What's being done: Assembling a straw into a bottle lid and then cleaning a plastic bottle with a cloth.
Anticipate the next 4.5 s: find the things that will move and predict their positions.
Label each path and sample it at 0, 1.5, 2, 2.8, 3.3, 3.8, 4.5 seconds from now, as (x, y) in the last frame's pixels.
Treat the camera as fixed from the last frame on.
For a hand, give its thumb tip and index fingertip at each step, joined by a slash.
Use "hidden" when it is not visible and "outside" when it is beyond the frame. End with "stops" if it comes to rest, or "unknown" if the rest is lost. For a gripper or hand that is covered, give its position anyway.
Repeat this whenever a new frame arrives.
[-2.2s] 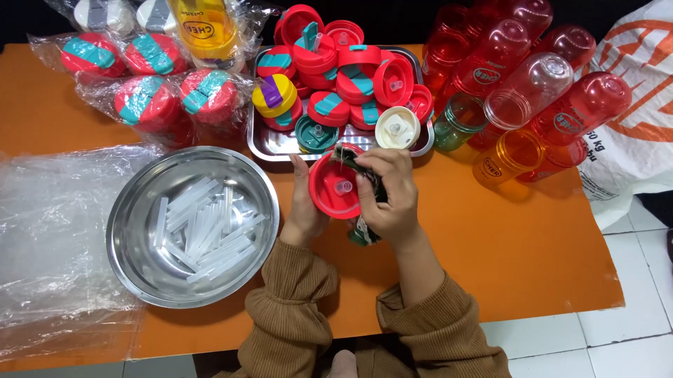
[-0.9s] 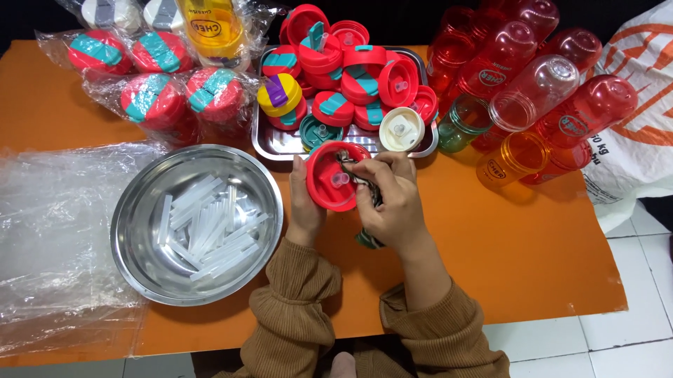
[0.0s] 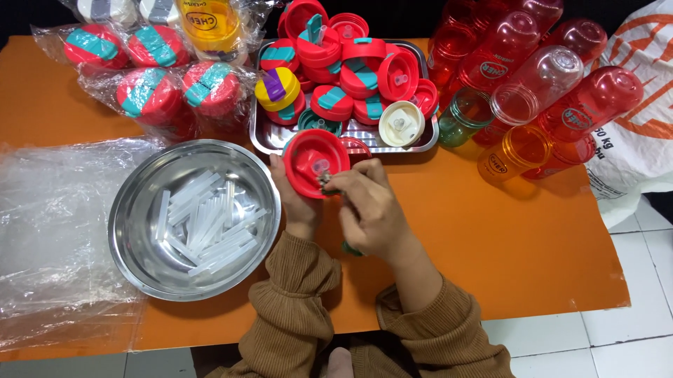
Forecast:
red lid with teal flip tab: (317, 164) (329, 145) (335, 147) (321, 154) (313, 159) (330, 163) (306, 152)
green and white patterned cloth: (342, 207) (355, 186) (359, 186) (353, 189) (341, 205) (344, 226) (343, 187)
left hand: (276, 158)/(301, 140) (301, 160)/(296, 123) (301, 160)/(305, 120) (279, 154)/(297, 123) (272, 159)/(288, 134) (301, 171)/(310, 139) (272, 160)/(277, 127)
right hand: (348, 198)/(326, 190) (333, 182)/(344, 167) (333, 182)/(343, 167) (330, 185)/(333, 176) (322, 195)/(315, 184) (335, 186)/(326, 174) (345, 173)/(338, 169)

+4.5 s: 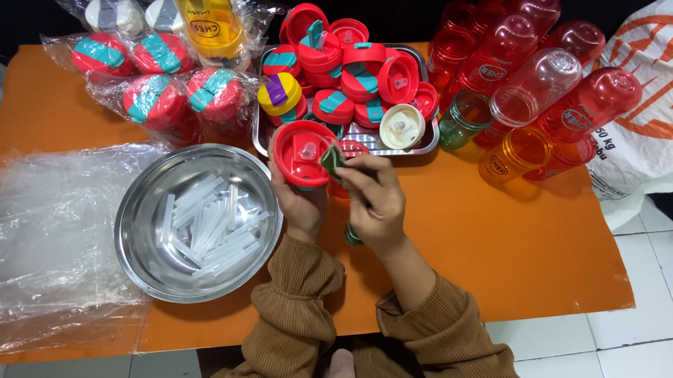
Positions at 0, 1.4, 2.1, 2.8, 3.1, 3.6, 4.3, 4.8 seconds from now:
red lid with teal flip tab: (306, 154) (308, 167) (334, 179) (354, 203) (331, 181) (303, 161) (340, 167) (351, 188)
green and white patterned cloth: (343, 189) (338, 200) (367, 195) (369, 202) (364, 192) (317, 175) (319, 198) (352, 195)
left hand: (273, 162)/(277, 131) (259, 159)/(294, 145) (302, 148)/(335, 142) (328, 161)/(358, 161) (297, 151)/(328, 139) (267, 164)/(290, 142) (326, 186)/(337, 142) (345, 197)/(360, 153)
right hand: (345, 175)/(337, 171) (346, 177)/(335, 177) (359, 167)/(357, 161) (362, 166)/(359, 167) (361, 166)/(357, 158) (326, 189)/(320, 187) (337, 193)/(332, 187) (373, 172)/(370, 160)

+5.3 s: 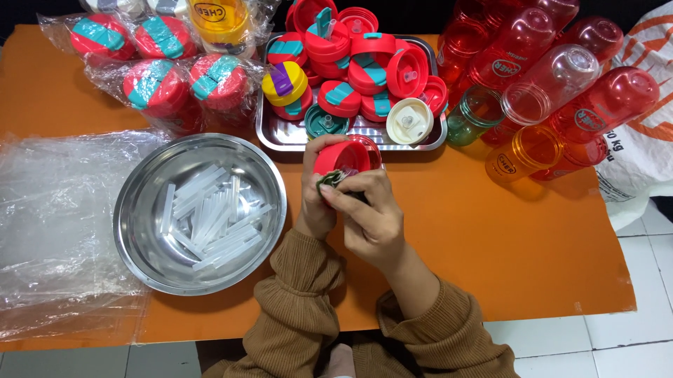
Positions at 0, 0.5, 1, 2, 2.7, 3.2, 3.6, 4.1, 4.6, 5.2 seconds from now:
red lid with teal flip tab: (342, 166) (325, 164) (321, 160) (318, 157) (329, 162) (332, 166) (333, 169) (334, 170) (335, 171) (339, 164)
green and white patterned cloth: hidden hidden (469, 204) (455, 198) stops
clear plastic straw: hidden hidden (385, 185) (388, 176) (397, 173) (376, 177) (375, 178) (378, 175) (379, 173) (375, 161)
left hand: (322, 184)/(350, 143) (290, 164)/(313, 131) (288, 155)/(302, 125) (281, 153)/(298, 123) (303, 156)/(315, 125) (305, 165)/(320, 129) (308, 169)/(320, 130) (314, 170)/(325, 131) (313, 168)/(328, 130) (309, 155)/(331, 125)
right hand: (339, 192)/(323, 191) (362, 188)/(343, 191) (395, 171)/(398, 171) (387, 183)/(393, 193) (378, 169)/(386, 165) (361, 172)/(365, 167) (360, 174)/(363, 171) (366, 170)/(366, 169) (364, 169)/(364, 168) (383, 171)/(386, 145)

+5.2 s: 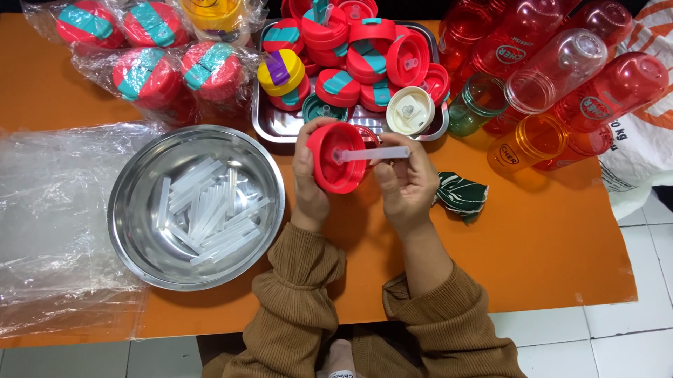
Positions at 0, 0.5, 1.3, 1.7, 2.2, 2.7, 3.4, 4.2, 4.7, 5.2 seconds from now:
red lid with teal flip tab: (338, 158) (317, 147) (336, 162) (322, 154) (317, 149) (324, 158) (417, 132) (374, 139) (382, 153) (384, 169)
clear plastic straw: (374, 154) (315, 117) (379, 162) (335, 140) (314, 119) (317, 144) (382, 98) hidden hidden hidden
translucent red bottle: (368, 140) (368, 140) (368, 140) (368, 140) (368, 140) (358, 147) (350, 153) (353, 163) (366, 192) (363, 213)
left hand: (307, 148)/(329, 117) (280, 134)/(324, 130) (304, 159)/(325, 123) (284, 148)/(300, 130) (280, 135)/(319, 131) (291, 138)/(318, 132) (374, 190)/(338, 122) (382, 180)/(355, 118) (382, 195)/(380, 156) (364, 196)/(387, 165)
right hand: (383, 164)/(385, 138) (383, 146)/(373, 139) (368, 157)/(366, 157) (394, 160)/(382, 130) (349, 161)/(353, 132) (320, 201)/(348, 121) (397, 151)/(464, 105) (353, 154)/(370, 111) (364, 163)/(371, 131) (386, 189)/(367, 148)

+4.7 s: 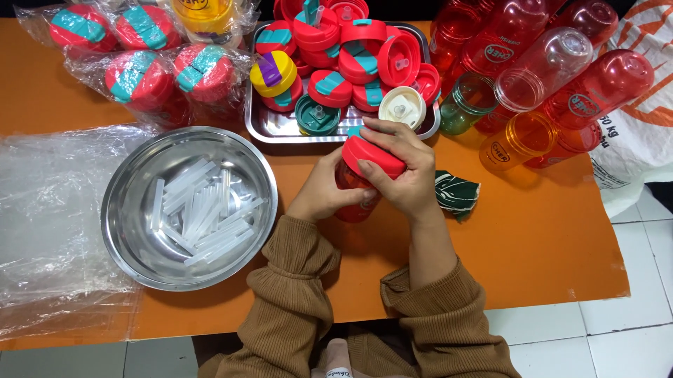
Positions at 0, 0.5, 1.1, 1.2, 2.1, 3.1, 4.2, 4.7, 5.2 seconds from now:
red lid with teal flip tab: (373, 154) (374, 170) (354, 131) (351, 130) (363, 139) (354, 147) stops
translucent red bottle: (357, 193) (353, 213) (343, 160) (340, 160) (351, 174) stops
left hand: (376, 195)/(373, 157) (358, 197)/(380, 165) (374, 169)/(346, 122) (374, 168)/(343, 123) (379, 182)/(359, 132) (367, 182)/(339, 132) (58, 251)/(15, 250) (84, 271)/(55, 265) (24, 292)/outside
right hand: (357, 164)/(363, 133) (378, 190)/(359, 150) (357, 157)/(357, 117) (364, 159)/(357, 116) (345, 165)/(370, 114) (331, 170)/(348, 126) (87, 290)/(68, 293) (59, 291)/(28, 264) (92, 282)/(74, 260)

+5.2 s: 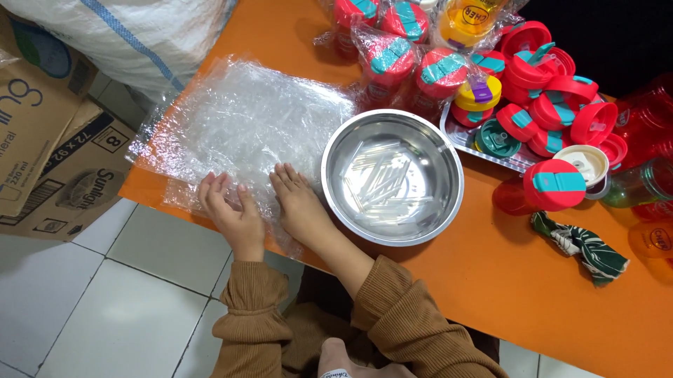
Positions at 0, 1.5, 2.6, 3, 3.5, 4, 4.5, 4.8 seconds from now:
clear plastic bag: (219, 174) (512, 172) (551, 214) (565, 217) (562, 220) (554, 223) (558, 229) (556, 207)
left hand: (243, 185)/(225, 175) (422, 204)/(415, 186) (555, 175)/(545, 162) (476, 183)/(497, 180) (473, 190)/(482, 184) (463, 184)/(473, 182) (462, 180)/(475, 182) (445, 174)/(453, 174)
right hand: (278, 199)/(271, 176) (516, 231)/(517, 209) (655, 175)/(653, 172) outside outside (657, 177)/(655, 179) outside outside

